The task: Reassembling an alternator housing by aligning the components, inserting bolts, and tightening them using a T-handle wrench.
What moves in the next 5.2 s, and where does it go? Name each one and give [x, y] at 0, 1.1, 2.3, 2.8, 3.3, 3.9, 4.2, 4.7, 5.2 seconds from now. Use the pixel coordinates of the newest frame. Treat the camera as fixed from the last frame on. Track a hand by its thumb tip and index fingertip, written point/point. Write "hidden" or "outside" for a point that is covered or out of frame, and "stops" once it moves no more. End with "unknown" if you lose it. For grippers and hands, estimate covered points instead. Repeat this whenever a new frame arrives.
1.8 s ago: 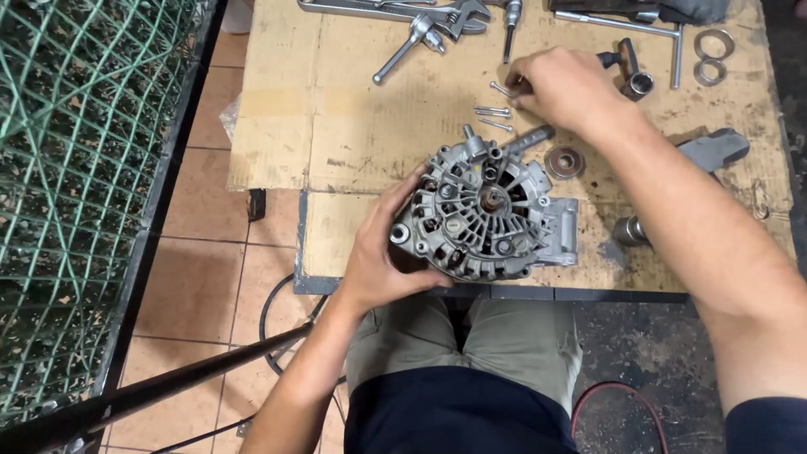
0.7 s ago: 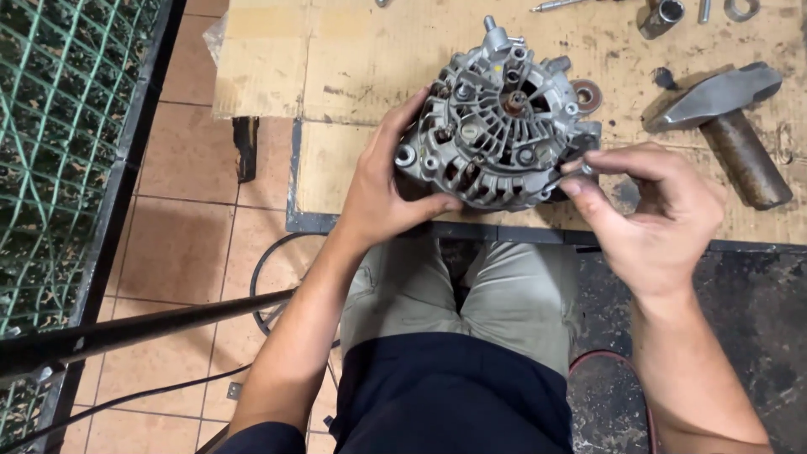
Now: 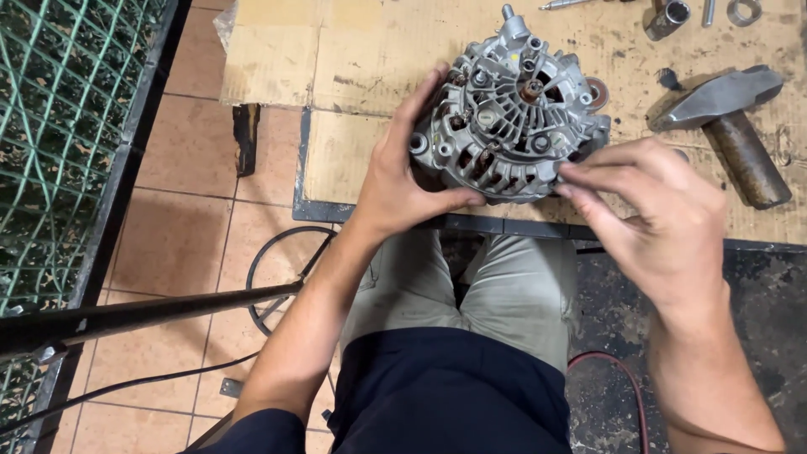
long silver bolt: [518, 26] [518, 26] [518, 26] [522, 36] outside outside outside [456, 107] [467, 122]
long silver bolt: [519, 32] [519, 32] [519, 32] [528, 33] [524, 20] outside outside [625, 69] [614, 54]
long silver bolt: [522, 44] [522, 44] [522, 44] [527, 40] [532, 4] outside outside [626, 83] [616, 83]
left hand: [484, 202]/[430, 77] [484, 199]/[435, 83] [430, 40]/[449, 32] [509, 61]/[508, 45] [509, 36]/[507, 40] outside outside [450, 129]/[458, 102] [451, 136]/[472, 106]
right hand: [563, 187]/[572, 176] [552, 178]/[579, 175] [680, 73]/[684, 80] [529, 61]/[531, 43] [525, 36]/[523, 26] outside outside [639, 77]/[661, 33] [631, 78]/[641, 47]

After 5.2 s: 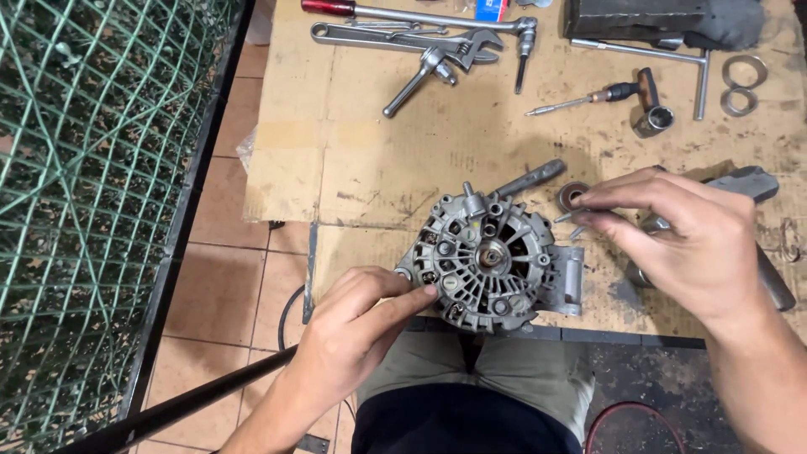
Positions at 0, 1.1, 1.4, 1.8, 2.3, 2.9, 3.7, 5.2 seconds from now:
long silver bolt: [431, 290] [421, 298] stops
long silver bolt: [569, 216] [551, 224] stops
long silver bolt: [577, 232] hidden hidden [596, 224] [442, 175] [424, 192] [427, 203] [444, 205]
left hand: [416, 306]/[431, 286] [417, 304]/[416, 295] [417, 306]/[412, 295] [410, 306]/[407, 297] [408, 307]/[401, 290] [438, 201]/[410, 174] [431, 198]/[430, 151] [446, 199]/[453, 199]
right hand: [593, 225]/[598, 201] [568, 239]/[549, 216] [569, 240]/[552, 219] [593, 207]/[587, 183] [428, 192]/[415, 155] [422, 196]/[406, 146] [443, 198]/[409, 162] [690, 73]/[682, 52]

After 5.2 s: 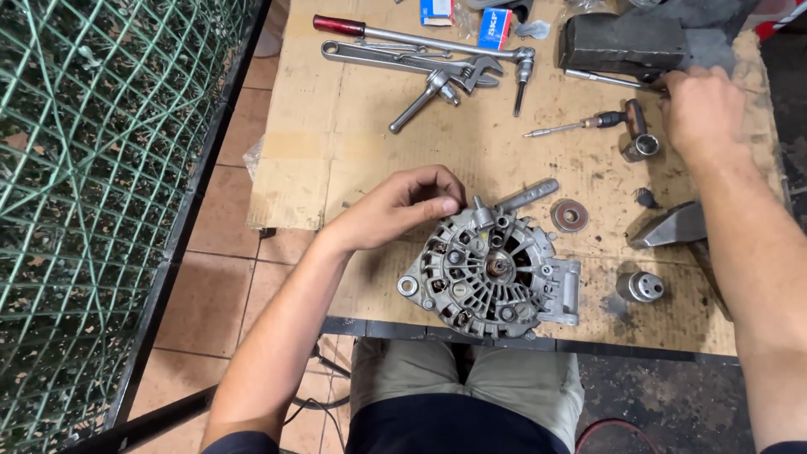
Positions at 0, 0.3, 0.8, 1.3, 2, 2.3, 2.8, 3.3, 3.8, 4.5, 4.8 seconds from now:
T-handle wrench: [634, 84] [633, 90] [654, 92] [699, 73] [597, 79] [565, 71] [503, 112] [493, 118] [492, 129] [497, 143] [490, 134]
left hand: [457, 205]/[462, 207] [454, 209]/[462, 204] [447, 202]/[455, 202] [446, 206]/[458, 205] [431, 193]/[455, 180] [435, 139]/[424, 76] [487, 178]/[494, 146] [487, 174]/[486, 152] [476, 187]/[484, 158] [481, 201]/[491, 165] [466, 183]/[493, 176]
right hand: [672, 102]/[665, 83] [658, 104]/[658, 85] [682, 104]/[693, 94] [717, 108]/[697, 103] [579, 94]/[598, 73] [600, 48]/[577, 49] [503, 119]/[496, 125] [496, 130]/[483, 104] [477, 147]/[478, 122] [478, 169]/[498, 140] [501, 148]/[486, 119]

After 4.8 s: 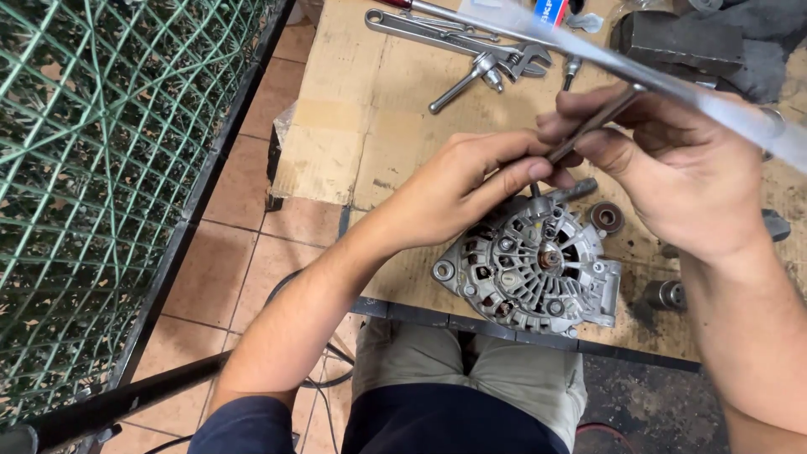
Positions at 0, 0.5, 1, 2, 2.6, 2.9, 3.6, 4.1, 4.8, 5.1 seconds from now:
T-handle wrench: [596, 121] [598, 127] [606, 137] [709, 150] [764, 327] [743, 322] [743, 348] [700, 322] [700, 308] [690, 316]
left hand: [545, 173]/[567, 169] [549, 186]/[562, 163] [552, 190]/[567, 172] [603, 231]/[633, 195] [657, 377]/[668, 341] [653, 373]/[661, 333] [658, 397]/[666, 349] [655, 388]/[657, 345] [657, 377]/[661, 351] [655, 370]/[629, 359]
right hand: [583, 140]/[568, 107] [557, 141]/[569, 121] [543, 171]/[598, 117] [717, 152]/[704, 98] [740, 334]/[725, 287] [734, 337]/[710, 280] [685, 375]/[718, 326] [650, 309]/[692, 295] [645, 315]/[686, 302] [686, 332]/[674, 272]

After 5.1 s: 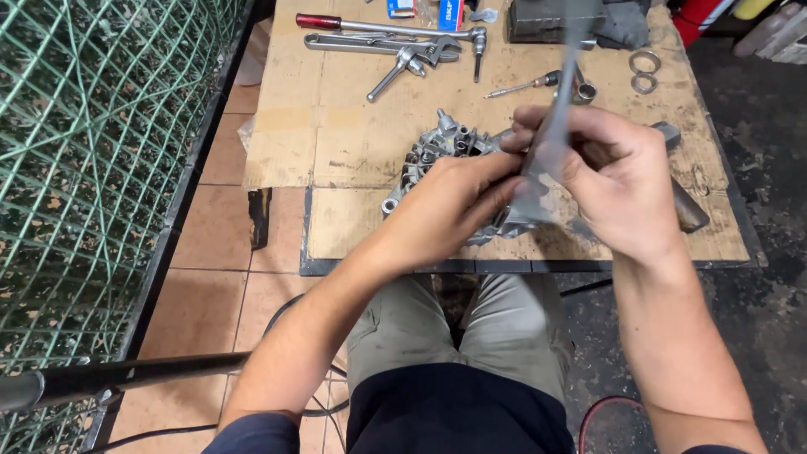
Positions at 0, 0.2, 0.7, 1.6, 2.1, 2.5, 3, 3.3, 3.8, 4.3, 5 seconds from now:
T-handle wrench: [540, 141] [542, 150] [541, 150] [545, 161] [558, 155] [549, 148] [547, 177] [561, 170] [560, 172] [546, 167] [551, 169]
left hand: [526, 187]/[516, 195] [540, 201]/[527, 182] [536, 193]/[541, 188] [432, 263]/[435, 265] [527, 217]/[517, 194] [523, 222]/[515, 198] [522, 225]/[523, 195] [523, 225]/[518, 204] [520, 225]/[513, 209] [519, 226]/[515, 205] [520, 222]/[516, 202]
right hand: [538, 151]/[527, 119] [525, 166]/[556, 139] [540, 149]/[531, 134] [546, 163]/[520, 133] [581, 139]/[599, 26] [611, 117]/[630, 102] [556, 86]/[483, 83] [543, 134]/[524, 104] [565, 117]/[529, 89] [581, 149]/[508, 79] [577, 142]/[530, 109]

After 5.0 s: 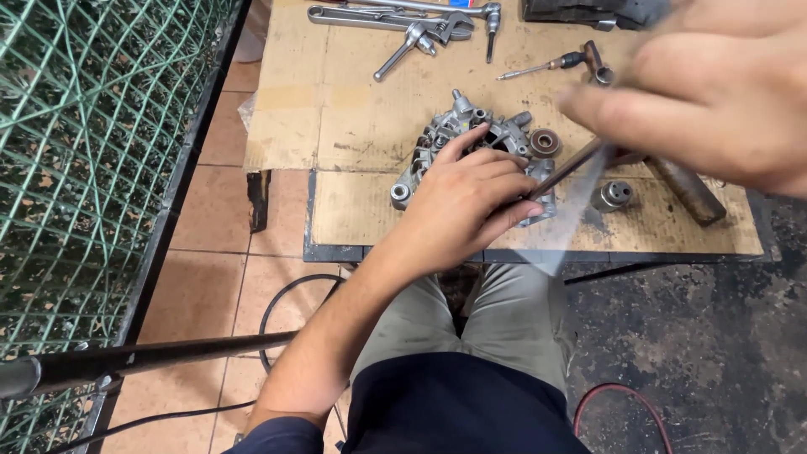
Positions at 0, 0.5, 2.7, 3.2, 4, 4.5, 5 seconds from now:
T-handle wrench: [581, 156] [585, 153] [581, 48] [602, 14] [597, 22] [610, 25] [575, 28]
left hand: [542, 212]/[537, 190] [541, 212]/[532, 198] [568, 101]/[555, 99] [566, 100]/[545, 99] [561, 101]/[552, 98] [557, 98]/[545, 109] [556, 102]/[534, 111]
right hand: [619, 127]/[567, 90] [641, 113]/[582, 73] [616, 33]/outside [564, 45]/[573, 21] [552, 48]/[571, 29] [576, 47]/[561, 11] [559, 52]/[563, 26]

